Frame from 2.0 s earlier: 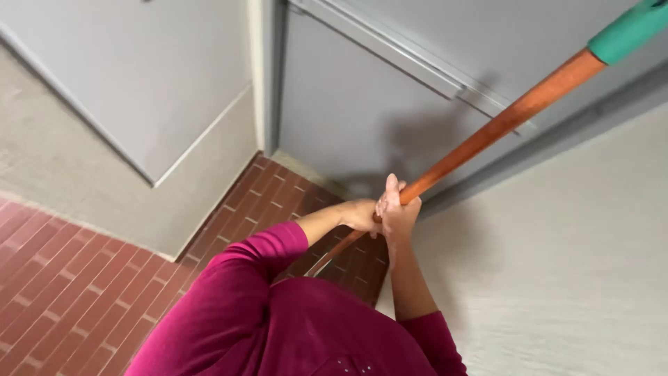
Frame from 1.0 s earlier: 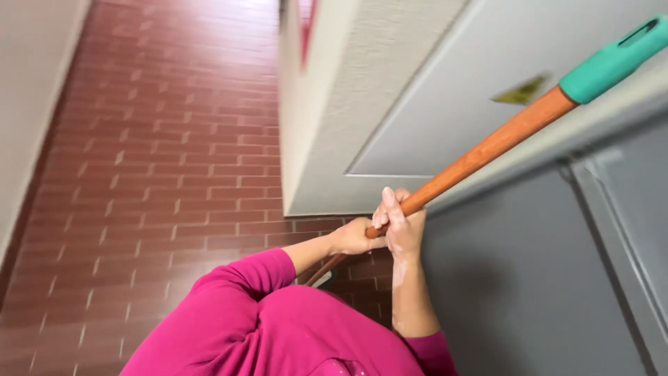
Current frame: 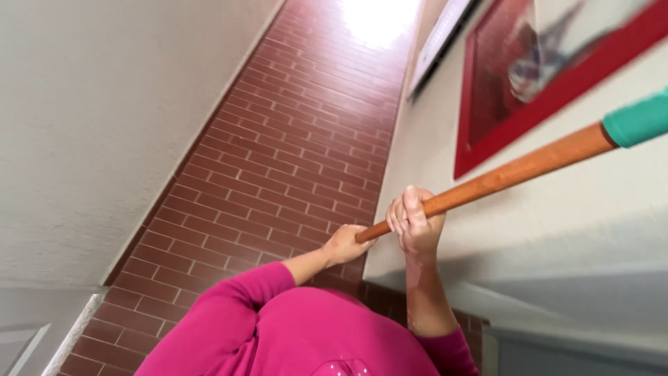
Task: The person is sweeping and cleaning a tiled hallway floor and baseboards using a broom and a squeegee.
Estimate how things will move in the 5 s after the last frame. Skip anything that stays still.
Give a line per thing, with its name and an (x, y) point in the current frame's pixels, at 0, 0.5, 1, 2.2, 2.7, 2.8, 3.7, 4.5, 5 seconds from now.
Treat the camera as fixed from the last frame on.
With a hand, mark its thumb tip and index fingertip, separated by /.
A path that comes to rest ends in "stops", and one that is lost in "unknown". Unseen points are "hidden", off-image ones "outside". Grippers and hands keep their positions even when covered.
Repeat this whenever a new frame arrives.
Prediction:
broom with orange handle and teal head: (378, 230) (315, 162) (269, 122) (300, 12) outside outside outside outside outside
left hand: (376, 241)/(371, 243) (309, 186)/(307, 186) (260, 159)/(257, 162) (291, 55)/(289, 56) outside outside outside outside outside
right hand: (412, 189)/(409, 217) (340, 103)/(349, 127) (287, 49)/(297, 69) outside outside outside outside outside outside

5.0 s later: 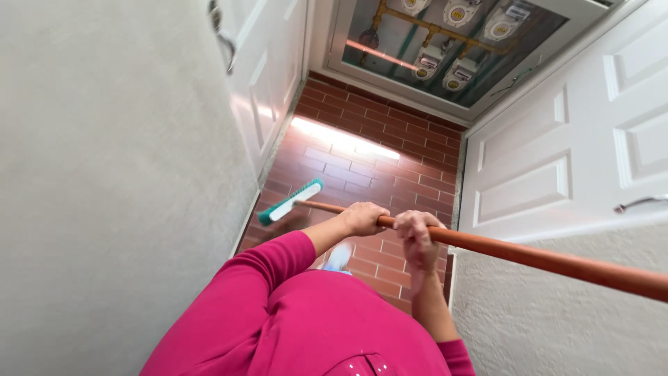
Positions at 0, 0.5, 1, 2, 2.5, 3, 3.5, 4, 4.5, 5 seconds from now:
broom with orange handle and teal head: (386, 221) (418, 110) (427, 73) (499, 109) (521, 156) (484, 196) (482, 243) (488, 282) (497, 295) (456, 251)
left hand: (386, 228)/(386, 222) (401, 129)/(398, 125) (409, 90)/(408, 87) (476, 125)/(477, 124) (494, 177)/(501, 168) (458, 206)/(467, 205) (456, 248)/(463, 245) (471, 276)/(470, 273) (476, 291)/(475, 286) (434, 239)/(439, 236)
right hand: (415, 218)/(414, 234) (452, 86)/(446, 91) (451, 51)/(448, 53) (530, 79)/(530, 83) (557, 136)/(556, 138) (515, 177)/(517, 179) (514, 236)/(514, 235) (513, 294)/(513, 293) (533, 312)/(534, 308) (479, 276)/(481, 266)

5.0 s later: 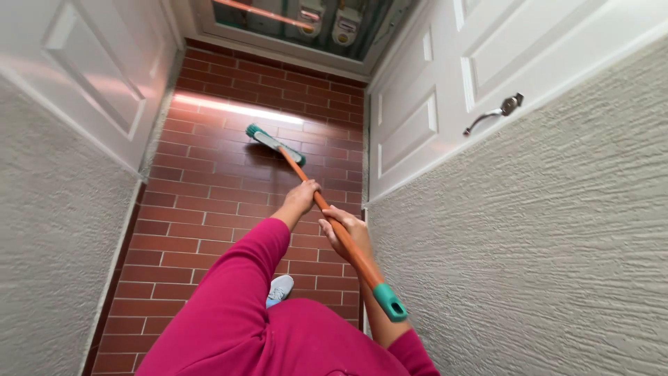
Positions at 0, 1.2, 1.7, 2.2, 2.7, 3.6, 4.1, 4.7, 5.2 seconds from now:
broom with orange handle and teal head: (322, 203) (178, 245) (103, 291) (109, 367) (74, 317) outside outside outside outside
left hand: (315, 196)/(320, 192) (207, 213)/(210, 211) (157, 261)/(150, 261) (172, 299)/(164, 300) (142, 272)/(135, 271) outside outside/(96, 374) outside outside
right hand: (322, 221)/(325, 212) (105, 304)/(114, 293) (16, 351)/(25, 342) outside outside outside outside outside outside

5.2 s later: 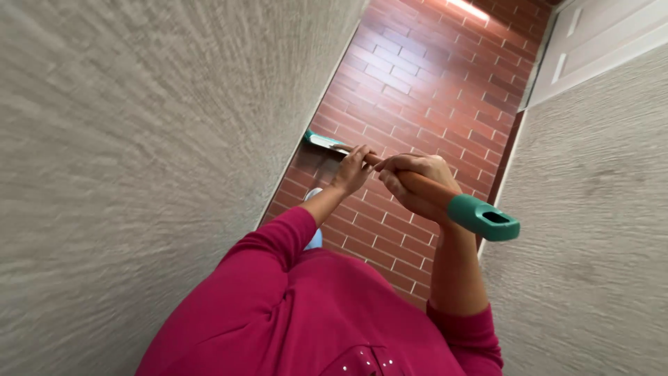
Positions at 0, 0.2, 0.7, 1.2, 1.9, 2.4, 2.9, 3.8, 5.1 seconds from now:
broom with orange handle and teal head: (376, 162) (386, 153) (375, 111) (355, 205) (357, 236) (342, 196) (307, 351) (308, 280) outside
left hand: (376, 161)/(374, 151) (386, 150)/(385, 140) (374, 108)/(375, 108) (353, 190)/(354, 184) (361, 219)/(359, 212) (346, 182)/(347, 178) (311, 314)/(311, 305) (321, 238)/(323, 238) (304, 326)/(311, 328)
right hand: (384, 171)/(381, 170) (393, 165)/(391, 158) (373, 119)/(372, 116) (356, 242)/(348, 233) (351, 286)/(350, 276) (331, 225)/(333, 221) outside (284, 342)/(286, 340) outside

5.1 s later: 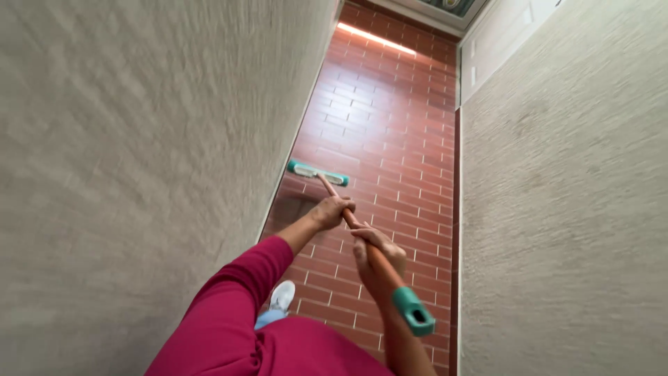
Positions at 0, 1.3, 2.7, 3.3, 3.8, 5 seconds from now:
broom with orange handle and teal head: (352, 220) outside outside outside (295, 335) outside
left hand: (345, 209)/(351, 209) (339, 371)/(348, 367) outside outside (301, 296)/(305, 298) outside
right hand: (355, 239)/(353, 230) outside outside outside outside outside

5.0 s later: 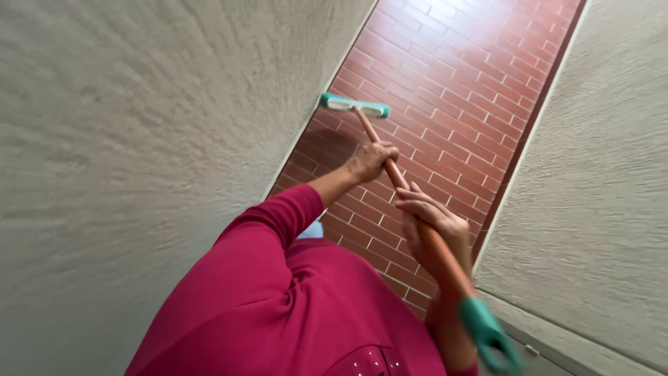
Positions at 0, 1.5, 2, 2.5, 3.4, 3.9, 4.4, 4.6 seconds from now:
broom with orange handle and teal head: (396, 175) (311, 283) (345, 209) (321, 236) (321, 366) (316, 250) (281, 332) outside
left hand: (393, 158)/(393, 162) (322, 252)/(324, 251) (355, 187)/(357, 190) (330, 214)/(333, 215) (335, 311)/(335, 309) (329, 226)/(331, 226) (296, 290)/(302, 290) (281, 346)/(287, 345)
right hand: (402, 211)/(399, 203) (298, 344)/(291, 341) (329, 249)/(324, 241) (309, 284)/(301, 279) outside (293, 296)/(288, 290) outside outside

